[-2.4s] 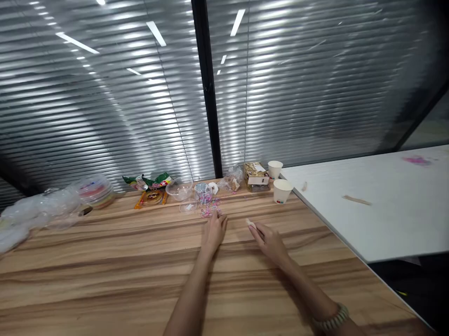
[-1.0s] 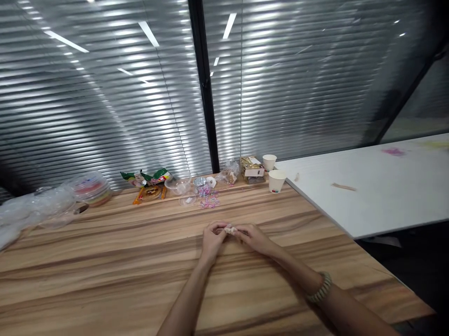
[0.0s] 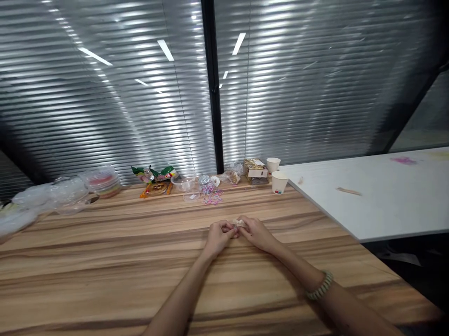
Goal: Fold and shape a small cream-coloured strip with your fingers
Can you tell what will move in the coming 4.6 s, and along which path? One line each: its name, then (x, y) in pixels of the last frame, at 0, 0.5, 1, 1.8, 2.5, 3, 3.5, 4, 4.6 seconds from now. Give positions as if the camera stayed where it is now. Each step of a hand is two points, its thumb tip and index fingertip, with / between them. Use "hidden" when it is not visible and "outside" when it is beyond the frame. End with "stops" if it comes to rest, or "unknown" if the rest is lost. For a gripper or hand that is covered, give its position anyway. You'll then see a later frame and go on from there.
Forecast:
left hand: (240, 229)/(236, 231) (231, 223)/(232, 223) (231, 218)/(231, 222) (230, 222)/(229, 215) (234, 228)/(235, 223) (235, 231)/(235, 226) (234, 229)/(234, 224) (238, 224)/(242, 226) (236, 220)/(235, 229)
right hand: (240, 228)/(239, 228) (243, 218)/(238, 215) (238, 222)/(235, 221) (242, 226)/(231, 224) (237, 227)/(230, 230) (235, 225)/(232, 234) (237, 228)/(232, 231) (240, 218)/(238, 223) (242, 217)/(237, 221)

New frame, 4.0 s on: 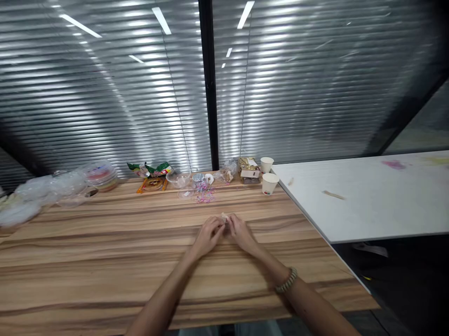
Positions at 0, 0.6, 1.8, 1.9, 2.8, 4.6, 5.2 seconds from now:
long cream strip: (333, 195) (333, 195) (333, 195) (333, 195) (333, 195) (324, 191) (311, 197)
left hand: (225, 228)/(228, 229) (223, 224)/(221, 231) (207, 218)/(208, 215) (204, 218)/(205, 214) (202, 202)/(202, 202) (206, 207)/(205, 207) (205, 205)/(205, 207)
right hand: (228, 220)/(226, 223) (229, 220)/(225, 222) (228, 219)/(225, 220) (229, 218)/(226, 219) (234, 216)/(232, 218) (326, 192)/(320, 193) (295, 188)/(293, 189)

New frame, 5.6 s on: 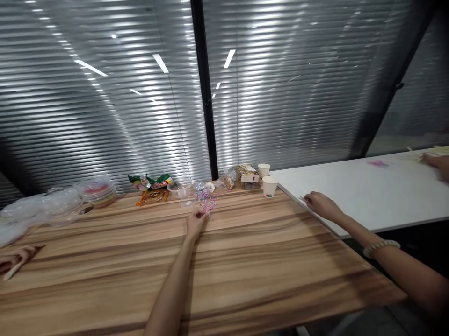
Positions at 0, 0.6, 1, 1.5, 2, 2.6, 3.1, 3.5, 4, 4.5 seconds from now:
long cream strip: (303, 200) (219, 219) (217, 215) (218, 216) (224, 226) (223, 226) (220, 222) stops
left hand: (209, 213)/(208, 214) (212, 219)/(214, 226) (206, 215)/(208, 218) (211, 218)/(212, 217) (217, 222)/(216, 223) (219, 223)/(217, 223) (219, 222)/(217, 223) (214, 219)/(214, 221) (217, 220)/(216, 220) (218, 220)/(218, 220)
right hand: (307, 201)/(305, 202) (221, 219)/(224, 218) (224, 219)/(227, 218) (225, 219)/(228, 220) (224, 221)/(222, 220) (221, 225)/(217, 231) (221, 229)/(213, 223) (221, 226)/(216, 225) (221, 229)/(216, 232) (221, 229)/(214, 222)

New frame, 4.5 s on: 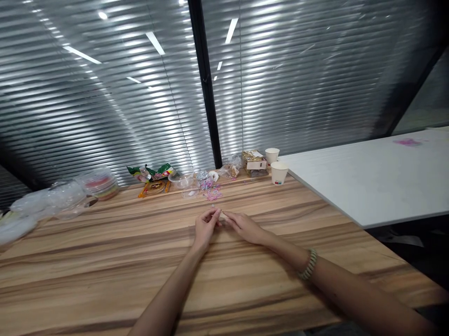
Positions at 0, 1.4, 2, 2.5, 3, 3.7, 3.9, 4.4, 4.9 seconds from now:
long cream strip: (222, 217) (223, 212) (223, 214) (227, 209) (229, 207) (224, 216) (225, 215) (227, 215) (225, 219)
left hand: (222, 211)/(222, 211) (226, 217)/(228, 218) (228, 218)/(232, 217) (231, 219)/(233, 221) (223, 210)/(219, 222) (216, 207)/(226, 210) (221, 210)/(229, 212) (224, 212)/(231, 219) (226, 214)/(225, 221)
right hand: (226, 220)/(218, 213) (227, 215)/(221, 212) (230, 220)/(220, 214) (227, 212)/(225, 219) (229, 209)/(231, 217) (233, 218)/(225, 216) (233, 218)/(227, 217) (232, 216)/(226, 215) (232, 219)/(223, 219)

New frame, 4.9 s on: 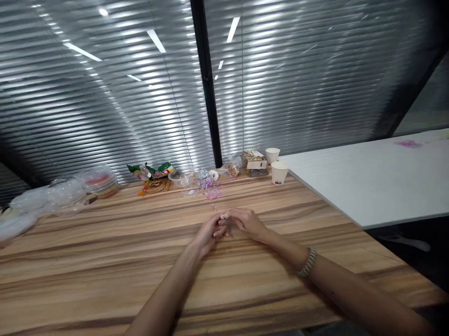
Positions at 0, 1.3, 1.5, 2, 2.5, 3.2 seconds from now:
right hand: (231, 218)/(223, 218) (233, 218)/(229, 218) stops

